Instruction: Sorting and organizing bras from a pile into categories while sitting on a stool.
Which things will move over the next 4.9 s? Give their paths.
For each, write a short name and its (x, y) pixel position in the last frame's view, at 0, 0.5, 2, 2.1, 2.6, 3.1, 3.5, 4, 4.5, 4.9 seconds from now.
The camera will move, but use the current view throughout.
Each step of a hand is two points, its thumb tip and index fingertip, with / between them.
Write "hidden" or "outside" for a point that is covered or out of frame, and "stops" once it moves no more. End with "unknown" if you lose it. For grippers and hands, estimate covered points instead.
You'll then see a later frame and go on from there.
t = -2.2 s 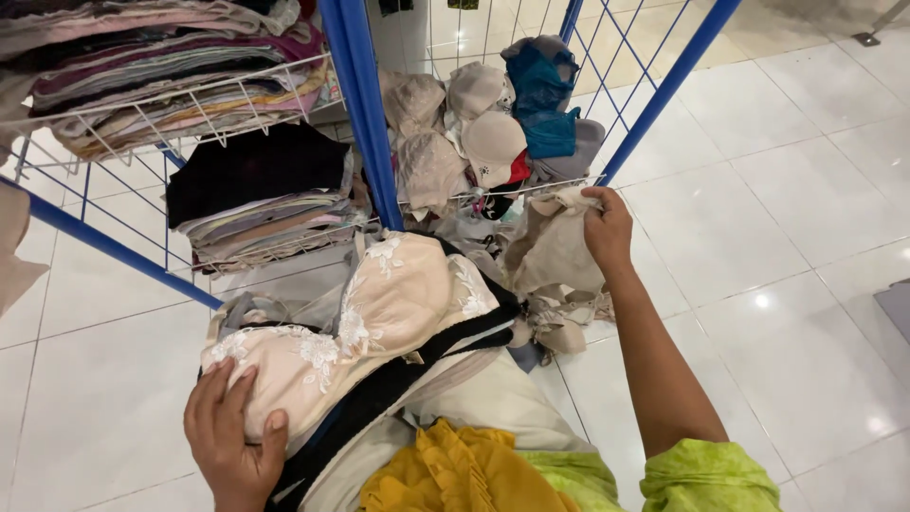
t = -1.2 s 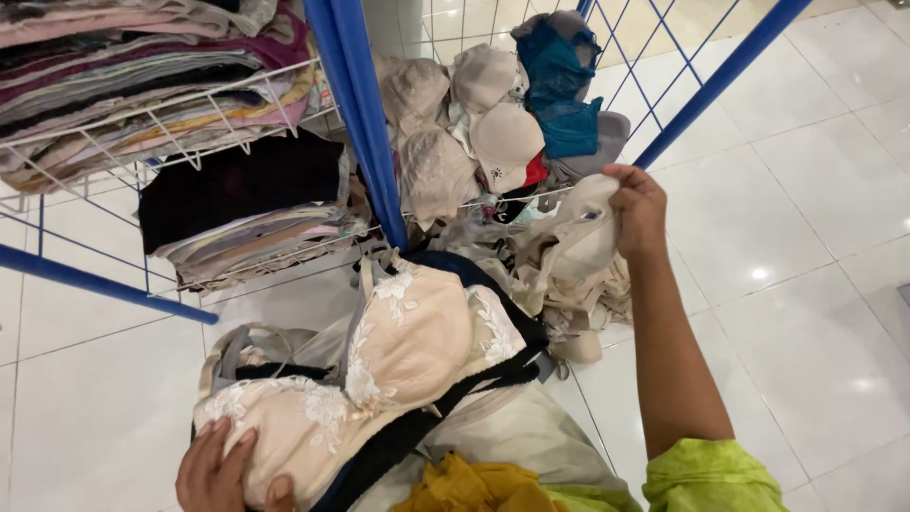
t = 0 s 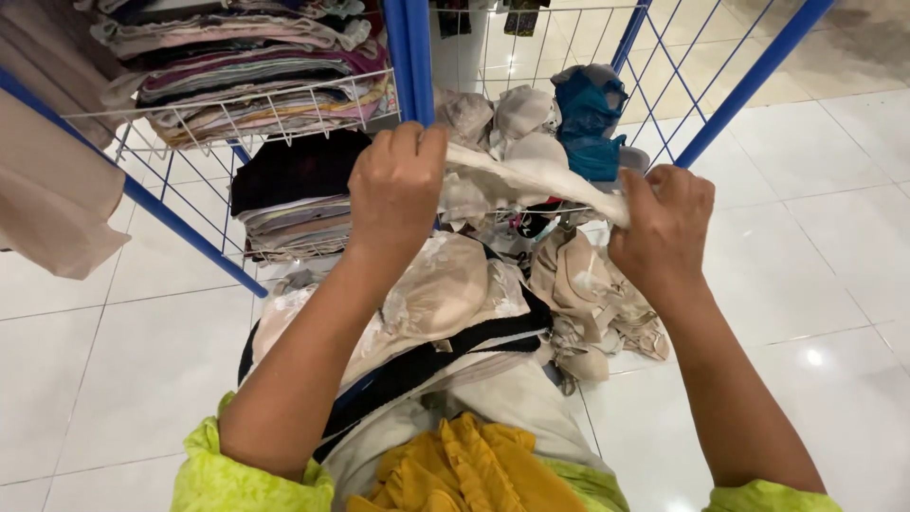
cream padded bra: (519, 179) (455, 221) (480, 350) (481, 349) (469, 348) (463, 353) (453, 357) (475, 363) (470, 347) (469, 353)
left hand: (429, 148)/(435, 133) (178, 162)/(190, 119) (283, 328)/(290, 328) (274, 327)/(278, 326) (297, 301)/(288, 292) (293, 283)/(315, 296) (268, 283)/(259, 290) (483, 350)/(472, 324) (441, 329)/(443, 325) (460, 342)/(461, 334)
right hand: (631, 216)/(625, 170) (718, 231)/(714, 218) (646, 300)/(636, 294) (633, 281)/(618, 273) (507, 300)/(498, 249) (524, 299)/(510, 273) (514, 306)/(507, 299) (499, 292)/(493, 307) (611, 324)/(574, 313) (509, 339)/(498, 299)

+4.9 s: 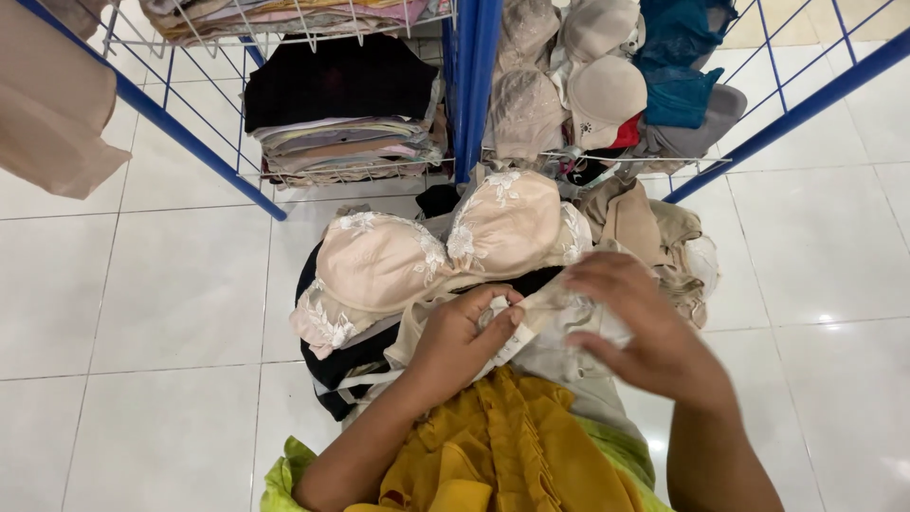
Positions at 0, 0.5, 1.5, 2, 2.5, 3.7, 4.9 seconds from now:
left hand: (515, 314)/(513, 301) (502, 323)/(510, 297) (504, 342)/(518, 292) (525, 344)/(517, 322) (497, 320)/(500, 317) (463, 298)/(475, 294) (514, 341)/(501, 330)
right hand: (578, 324)/(575, 277) (570, 311)/(554, 296) (539, 348)/(528, 327) (548, 348)/(541, 342) (568, 317)/(577, 280) (593, 300)/(583, 270) (538, 338)/(532, 339)

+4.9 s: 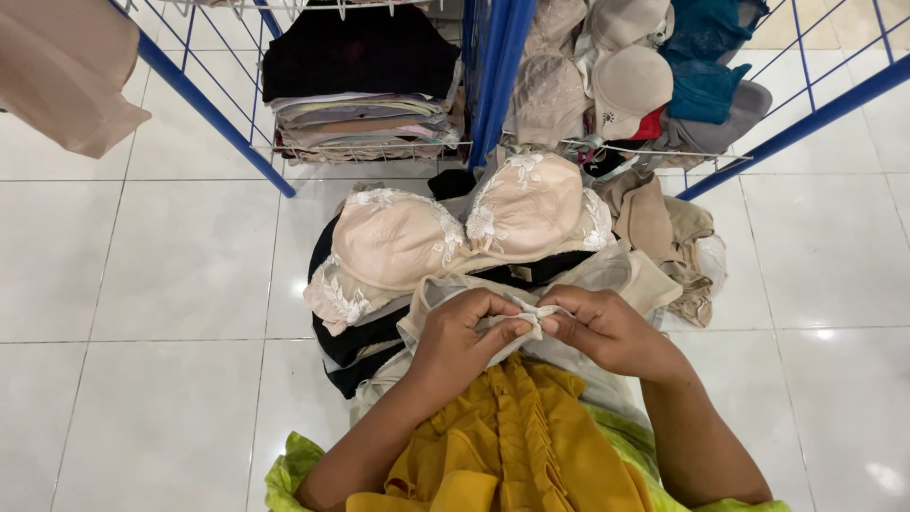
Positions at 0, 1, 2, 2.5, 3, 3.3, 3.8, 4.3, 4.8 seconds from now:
cream padded bra: (537, 302) (558, 335) (449, 216) (451, 210) (457, 226) (460, 224) (463, 240) (452, 254) (457, 250)
stack of peach lace and dark bras: (461, 253) (461, 253) (461, 253) (461, 253) (461, 253) (461, 253) (461, 253) (444, 312) (460, 313)
left hand: (523, 325)/(510, 314) (438, 353)/(432, 320) (327, 307)/(329, 295) (365, 309)/(353, 273) (343, 319)/(349, 295) (356, 320)/(356, 285) (339, 319)/(344, 296) (452, 303)/(474, 296) (462, 308)/(477, 285)
right hand: (547, 323)/(541, 324) (695, 343)/(690, 318) (591, 242)/(584, 222) (569, 247)/(553, 199) (587, 255)/(573, 224) (596, 236)/(575, 212) (594, 279)/(587, 234) (446, 257)/(441, 198) (469, 276)/(462, 231)

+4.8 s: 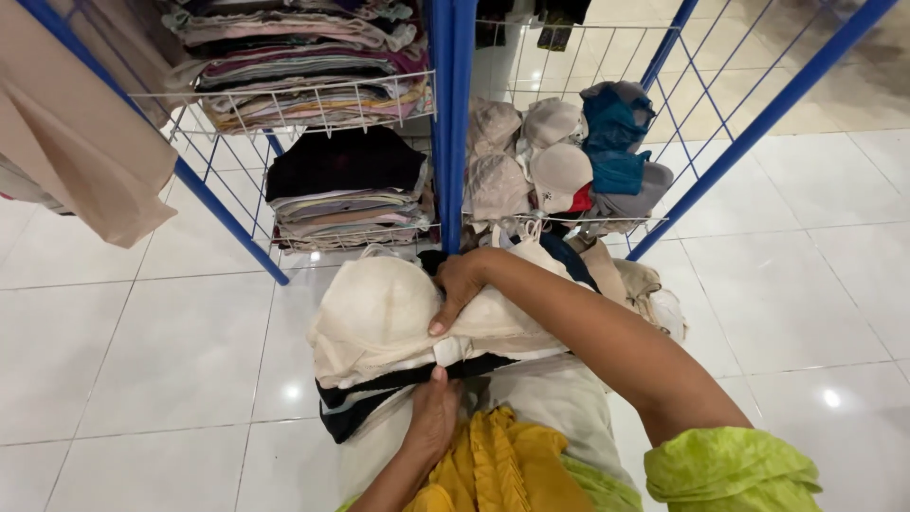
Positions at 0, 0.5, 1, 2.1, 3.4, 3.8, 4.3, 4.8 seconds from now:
cream padded bra: (434, 316) (487, 300) (595, 210) (505, 139) (507, 118) (515, 124) (511, 122) (513, 114)
stack of peach lace and dark bras: (434, 363) (462, 335) (554, 213) (519, 162) (521, 158) (530, 159) (528, 156) (529, 147)
left hand: (439, 365)/(455, 348) (479, 325)/(475, 310) (560, 233)/(563, 229) (528, 193)/(520, 156) (504, 202)/(511, 165) (507, 185)/(514, 163) (504, 185)/(511, 161) (502, 194)/(513, 166)
right hand: (443, 334)/(440, 302) (485, 309)/(481, 278) (582, 248)/(579, 246) (499, 130)/(504, 130) (541, 215)/(544, 213) (492, 226)/(517, 210) (492, 236)/(528, 209) (501, 230)/(529, 208)

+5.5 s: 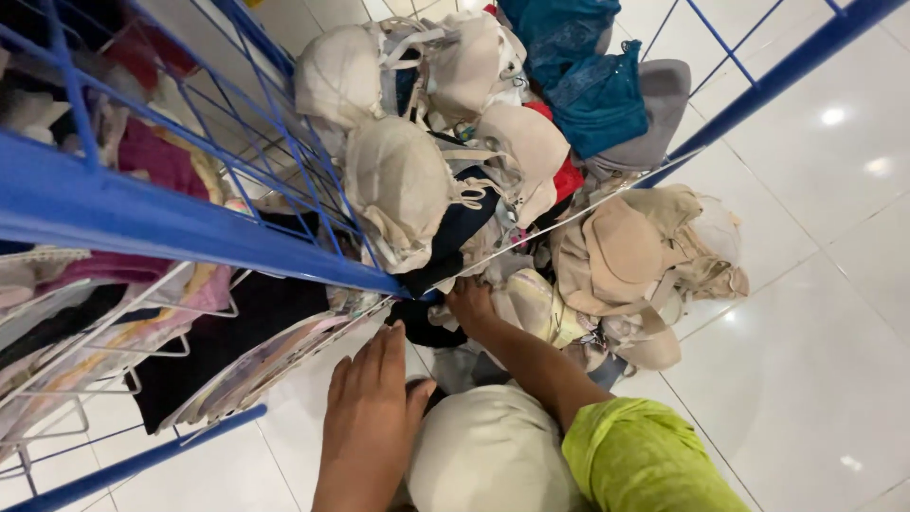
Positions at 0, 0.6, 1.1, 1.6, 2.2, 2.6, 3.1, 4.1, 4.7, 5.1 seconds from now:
crumpled ivory bra: (529, 306) (604, 335) (643, 332) (769, 329) stops
black bra: (424, 321) (495, 302) (520, 287) (539, 273) (539, 273) (628, 336) (649, 363) (657, 326) stops
large smooth beige bra: hidden hidden hidden hidden hidden (550, 279) (601, 279) (675, 221) stops
dusty pink bra: hidden hidden hidden hidden hidden hidden (467, 296) (467, 296) (467, 296) (506, 269)
left hand: (432, 386)/(397, 320) (433, 376)/(402, 318) (437, 381)/(410, 320) (423, 381)/(395, 318) (414, 376)/(390, 314) (422, 372)/(397, 321) (424, 371)/(398, 323) (398, 381)/(376, 325) (402, 382)/(382, 326) (403, 380)/(385, 325)
right hand: (463, 310)/(454, 287) (568, 314)/(574, 296) (608, 301)/(617, 274) (445, 288)/(449, 265) (473, 263)/(471, 252) (573, 316)/(568, 290) (651, 313)/(664, 302) (432, 259)/(440, 246) (472, 254)/(480, 250) (515, 228)/(529, 218)

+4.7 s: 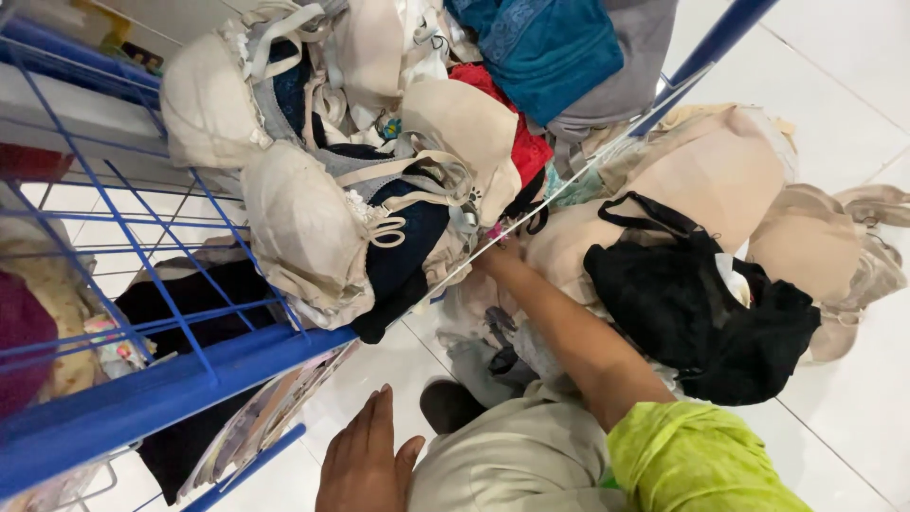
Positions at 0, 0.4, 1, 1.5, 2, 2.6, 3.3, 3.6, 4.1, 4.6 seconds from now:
dusty pink bra: (481, 296) (520, 253) (576, 326) (744, 349) (805, 327) stops
lavender bra: hidden hidden (539, 269) (635, 257) (628, 213) (628, 213) (628, 213) (628, 213) (562, 286) (615, 285)
mint green and cream bra: (580, 188) (580, 188) (580, 188) (580, 188) (586, 181) (593, 173) (604, 163) (609, 167) (599, 225) (662, 217)
right hand: (482, 241)/(490, 233) (525, 197)/(538, 181) (647, 316)/(630, 308) (749, 302)/(757, 273) (551, 200)/(556, 187) (563, 204)/(565, 195) (568, 185)/(582, 169) (570, 207)/(569, 200) (640, 267)/(639, 250) (664, 269)/(675, 257)

